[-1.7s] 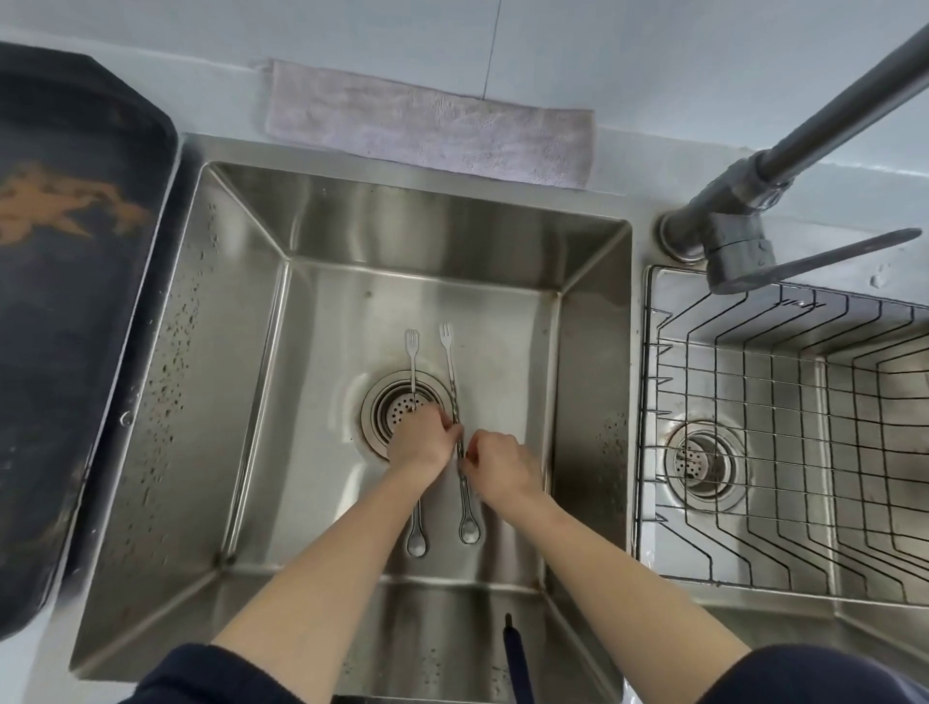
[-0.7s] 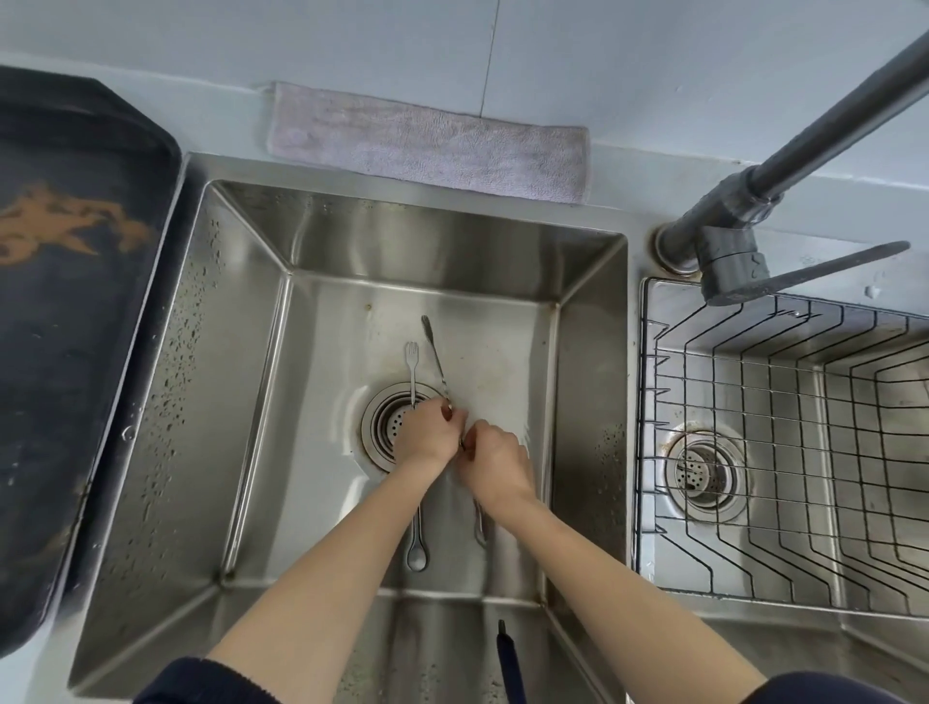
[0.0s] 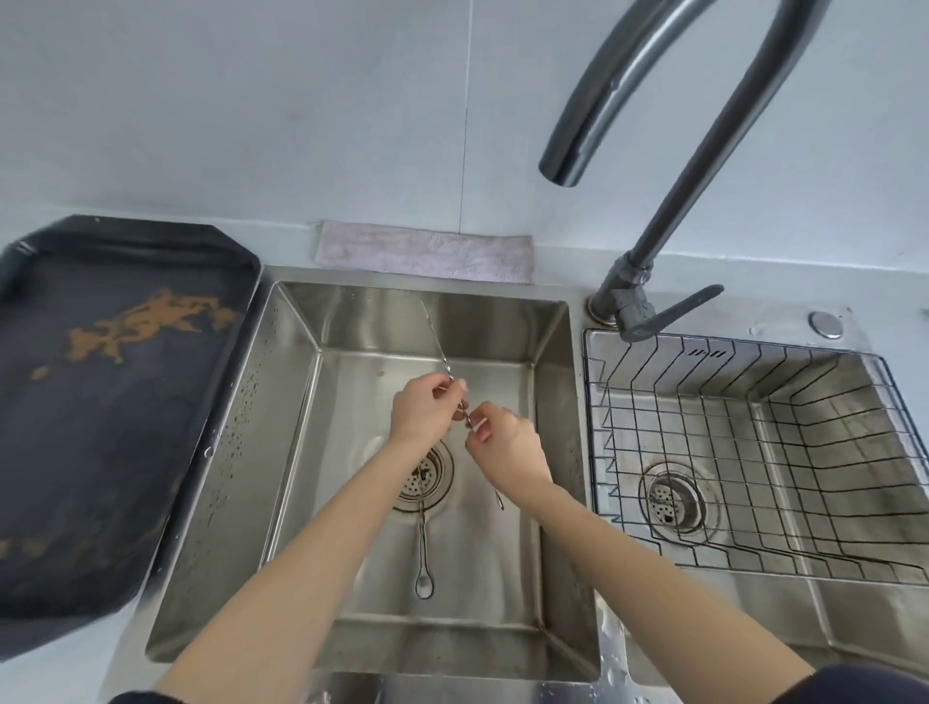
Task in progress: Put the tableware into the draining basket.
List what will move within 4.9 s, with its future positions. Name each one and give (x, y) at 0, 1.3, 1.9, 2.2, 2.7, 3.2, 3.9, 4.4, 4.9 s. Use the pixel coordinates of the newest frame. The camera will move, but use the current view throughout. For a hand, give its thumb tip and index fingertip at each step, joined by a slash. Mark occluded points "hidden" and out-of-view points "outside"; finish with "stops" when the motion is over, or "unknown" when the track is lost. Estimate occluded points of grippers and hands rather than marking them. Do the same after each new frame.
long steel fork-spoon with twisted stem: (463, 408) (655, 396) (704, 406) (714, 421) (709, 441) stops
left hand: (461, 380)/(467, 393) (659, 386)/(675, 393) (646, 435)/(625, 396) (626, 448)/(604, 401) (626, 449)/(599, 402) (631, 449)/(600, 400) (618, 445)/(603, 397) (618, 435)/(599, 382) (517, 432)/(494, 379)
right hand: (481, 430)/(471, 421) (692, 417)/(681, 405) (739, 415)/(724, 414) (746, 420)/(731, 420) (730, 438)/(717, 437) (727, 438)/(710, 436) (731, 440)/(709, 434) (716, 431)/(701, 406) (623, 411)/(607, 384)

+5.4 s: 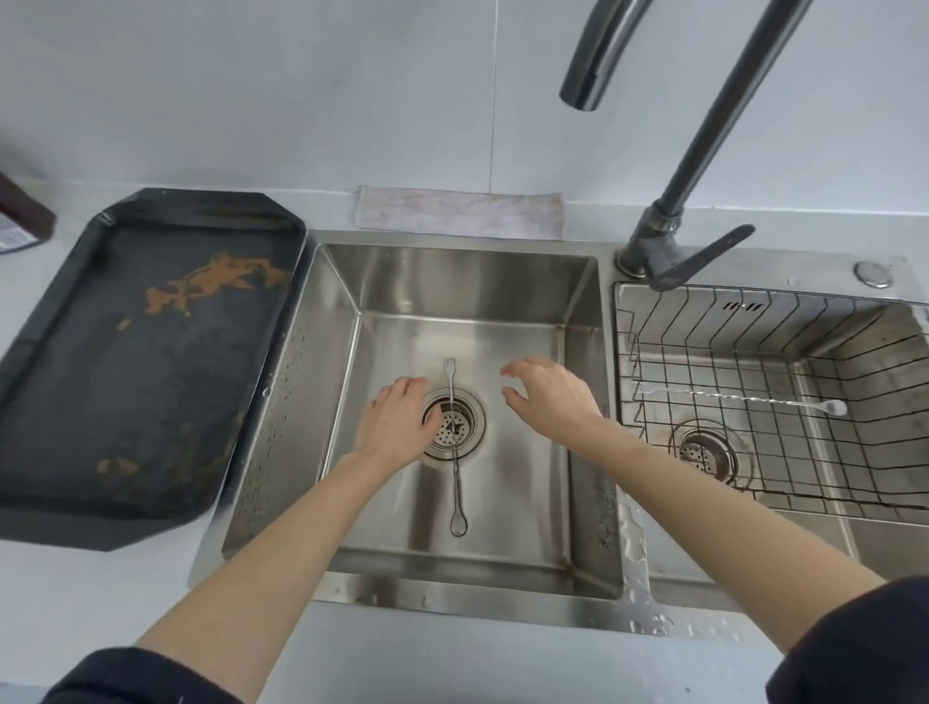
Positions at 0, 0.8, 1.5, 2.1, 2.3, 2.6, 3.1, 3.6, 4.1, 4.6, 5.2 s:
long steel fork-spoon with twisted stem: (454, 446) (454, 446) (447, 438) (449, 390) (449, 373) (454, 346) (507, 320) (647, 340) (733, 372) (759, 404) (756, 437)
left hand: (436, 403)/(423, 374) (434, 416)/(436, 428) (448, 413)/(447, 420) (445, 373)/(448, 375) (441, 356)/(446, 357) (448, 325)/(450, 331) (497, 295)/(505, 304) (631, 320)/(647, 339) (710, 364)/(701, 360) (666, 409)/(645, 356) (662, 420)/(639, 360)
right hand: (506, 383)/(503, 365) (468, 431)/(466, 434) (448, 436)/(451, 444) (460, 399)/(454, 401) (462, 381)/(455, 385) (470, 355)/(464, 359) (527, 335)/(521, 328) (677, 353)/(658, 343) (766, 378)/(744, 372) (789, 402)/(765, 398) (782, 428)/(757, 425)

